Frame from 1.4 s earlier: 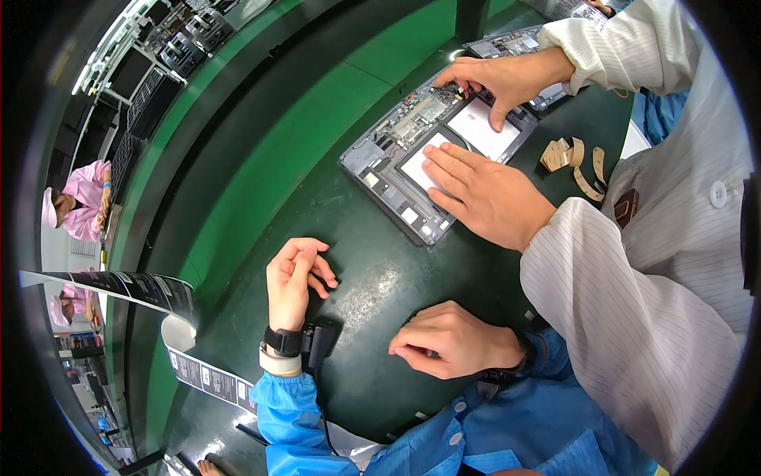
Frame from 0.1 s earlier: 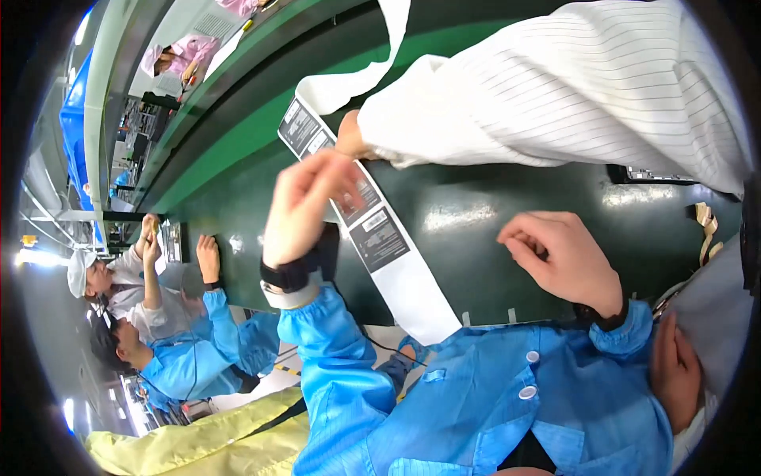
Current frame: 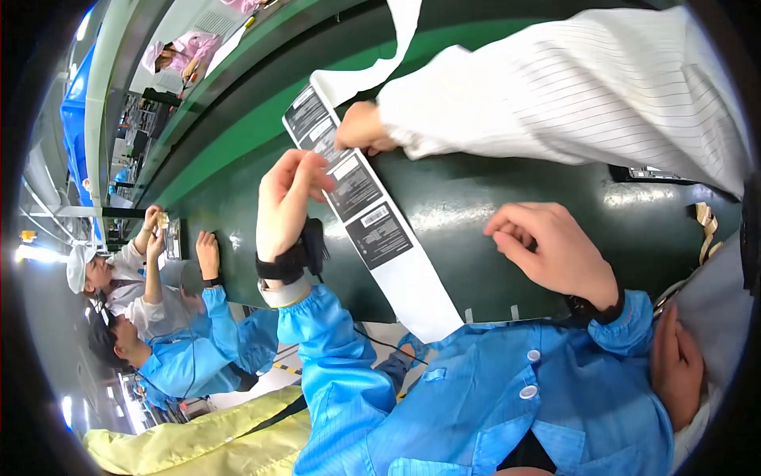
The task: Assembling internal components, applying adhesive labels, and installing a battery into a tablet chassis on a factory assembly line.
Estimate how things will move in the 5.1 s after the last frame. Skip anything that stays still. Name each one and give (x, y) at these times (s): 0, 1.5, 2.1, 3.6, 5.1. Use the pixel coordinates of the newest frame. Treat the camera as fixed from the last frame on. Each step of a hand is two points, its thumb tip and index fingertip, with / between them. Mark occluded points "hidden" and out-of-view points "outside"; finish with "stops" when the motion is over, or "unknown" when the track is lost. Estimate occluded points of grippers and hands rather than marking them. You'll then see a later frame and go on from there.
right hand: (503, 239)/(506, 234) (596, 181)/(597, 167) (580, 194)/(580, 186) (624, 178)/(613, 163) (623, 171)/(610, 155)

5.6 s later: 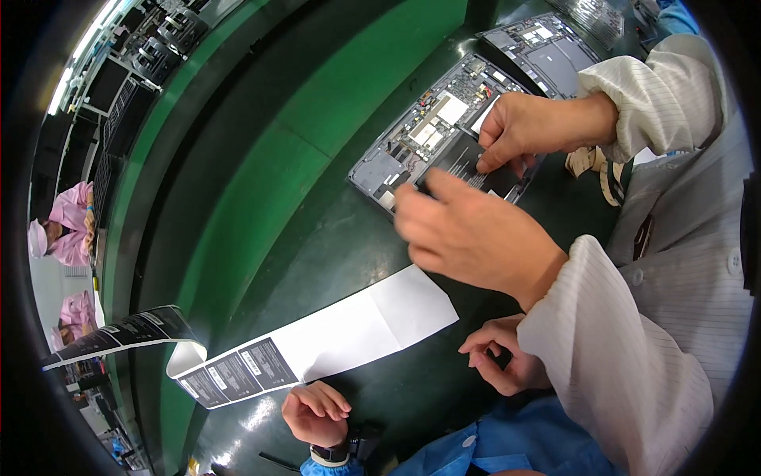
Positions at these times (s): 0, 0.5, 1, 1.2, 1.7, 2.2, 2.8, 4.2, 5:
tablet chassis with labelled battery: (442, 140) (442, 140) (442, 140) (442, 140) (442, 140) (442, 140) (442, 140) (442, 140) (392, 148)
left hand: (279, 400)/(314, 418) (284, 391)/(318, 408) (286, 385)/(320, 403) (282, 395)/(315, 413) (306, 379)/(338, 397) (297, 377)/(329, 392) (293, 378)/(324, 392) (317, 292)/(333, 300) (331, 181)/(313, 175)
right hand: (446, 372)/(433, 376) (484, 349)/(476, 339) (480, 354)/(470, 343) (465, 356)/(458, 350) (482, 336)/(477, 336) (514, 216)/(464, 190) (470, 343)/(466, 342) outside (458, 284)/(433, 231)

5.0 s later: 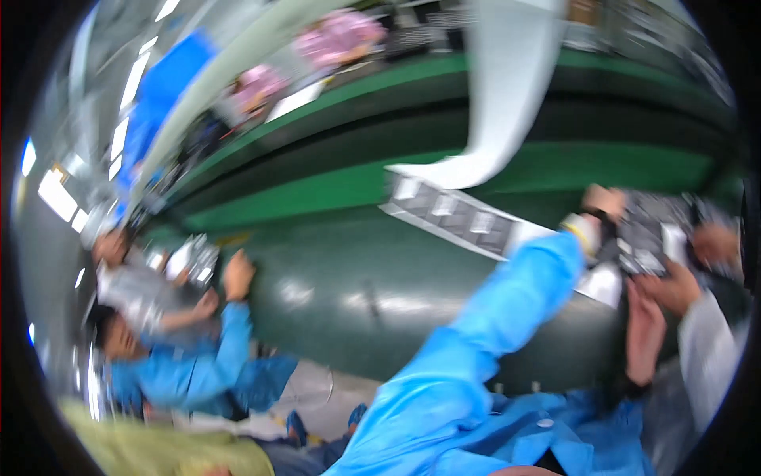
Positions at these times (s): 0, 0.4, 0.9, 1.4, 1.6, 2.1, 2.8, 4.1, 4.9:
tablet chassis with labelled battery: (652, 232) (661, 224) (652, 215) (625, 253) (620, 240) (589, 227) (438, 233) (450, 211) (450, 211)
left hand: (613, 215)/(607, 202) (627, 201)/(618, 204) (624, 178)/(615, 182) (596, 214)/(595, 223) (571, 221)/(590, 222) (558, 237)/(555, 225) (387, 236)/(394, 239) (612, 245)/(609, 229) (602, 250)/(603, 220)
right hand: (644, 303)/(650, 275) (641, 324)/(649, 302) (663, 328)/(665, 309) (671, 261)/(661, 253) (668, 250)/(660, 246) (660, 266)/(643, 253) (617, 307)/(611, 299) (625, 324)/(625, 319) unknown

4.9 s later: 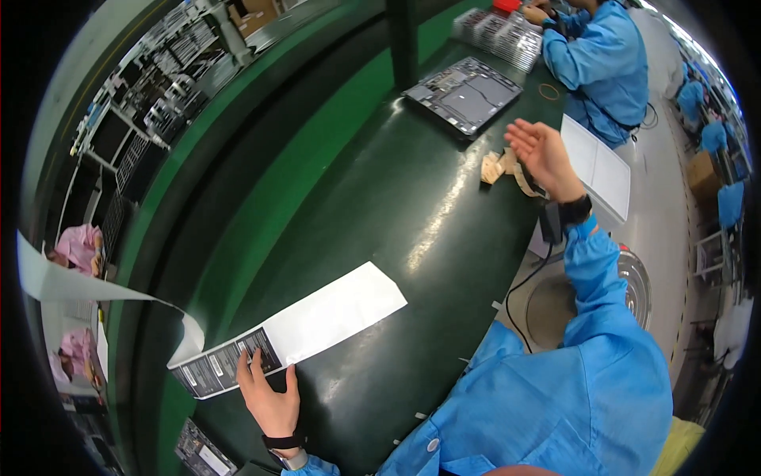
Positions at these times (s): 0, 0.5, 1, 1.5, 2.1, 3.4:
white plastic tray cover: (597, 167) (597, 167) (597, 167) (597, 167) (597, 167) (582, 171)
left hand: (289, 372)/(257, 354) (426, 326)/(432, 295) (550, 255)/(554, 239) (512, 235)/(515, 240) (518, 232)/(523, 235) (565, 190)/(558, 193)
right hand: (527, 125)/(515, 122) (611, 185)/(620, 185) (625, 196)/(625, 197) (463, 303)/(460, 306) (487, 259)/(487, 262) (627, 195)/(629, 191)

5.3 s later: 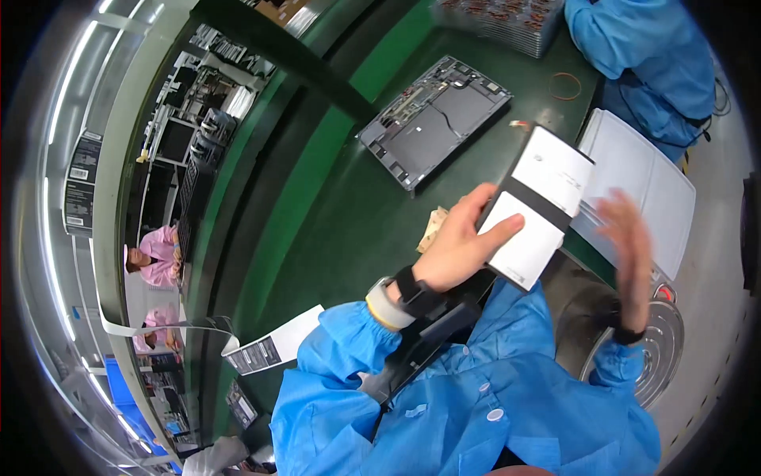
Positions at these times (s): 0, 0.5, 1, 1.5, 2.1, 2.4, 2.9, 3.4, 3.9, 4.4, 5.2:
grey open tablet chassis: (434, 121) (437, 124) (419, 142) (354, 238) stops
flat two-cell battery: (536, 206) (499, 200) (496, 211) (354, 252) (316, 271) (318, 278) (322, 279) (356, 296) (313, 315) (314, 295) (299, 300)
tan adhesive backing strip: hidden hidden hidden hidden hidden hidden hidden hidden (328, 299) (326, 308) (324, 322)
left hand: (521, 222)/(516, 199) (400, 155)/(401, 164) (383, 177)/(394, 177) (304, 277)/(300, 265) (303, 267)/(308, 259) (303, 270)/(315, 259) (311, 282)/(305, 267) (370, 307)/(339, 280) (305, 325)/(324, 282) (332, 308)/(305, 276) (299, 302)/(299, 273)
right hand: (639, 226)/(617, 195) (508, 206)/(511, 191) (517, 209)/(512, 193) (363, 238)/(361, 239) (320, 235)/(326, 244) (320, 230)/(322, 240) (341, 287)/(336, 284) (375, 310)/(373, 306) (348, 302)/(348, 299) (340, 329)/(336, 320) (327, 324)/(324, 319)

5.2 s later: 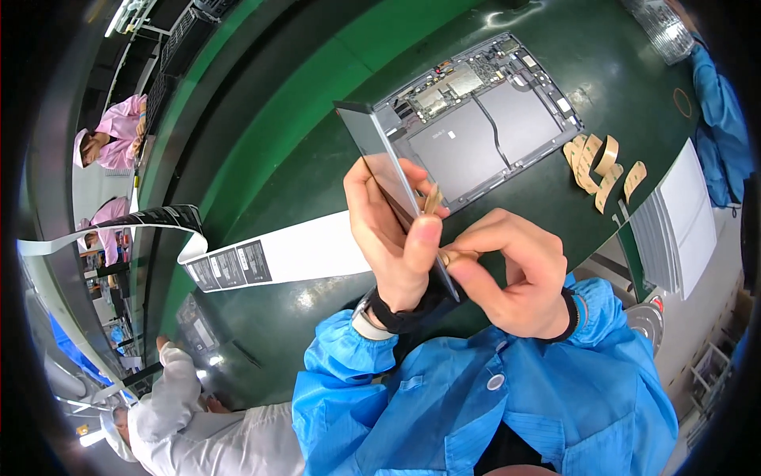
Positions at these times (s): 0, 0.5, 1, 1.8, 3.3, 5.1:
flat two-cell battery: (398, 202) (329, 214) (340, 228) (287, 242) (545, 51) (486, 132)
tan adhesive backing strip: (452, 255) (480, 211) hidden hidden hidden hidden
tan adhesive backing strip: hidden (409, 272) (413, 255) (612, 122) hidden hidden
left hand: (429, 211)/(385, 151) (275, 234)/(344, 144) (340, 264)/(323, 163) (217, 336)/(281, 146) (528, 189)/(499, 133) (443, 171)/(418, 125)
right hand: (453, 258)/(459, 250) (501, 227)/(507, 217) (435, 307)/(445, 297) (624, 158)/(625, 135) (610, 52)/(587, 43) (530, 107)/(535, 95)

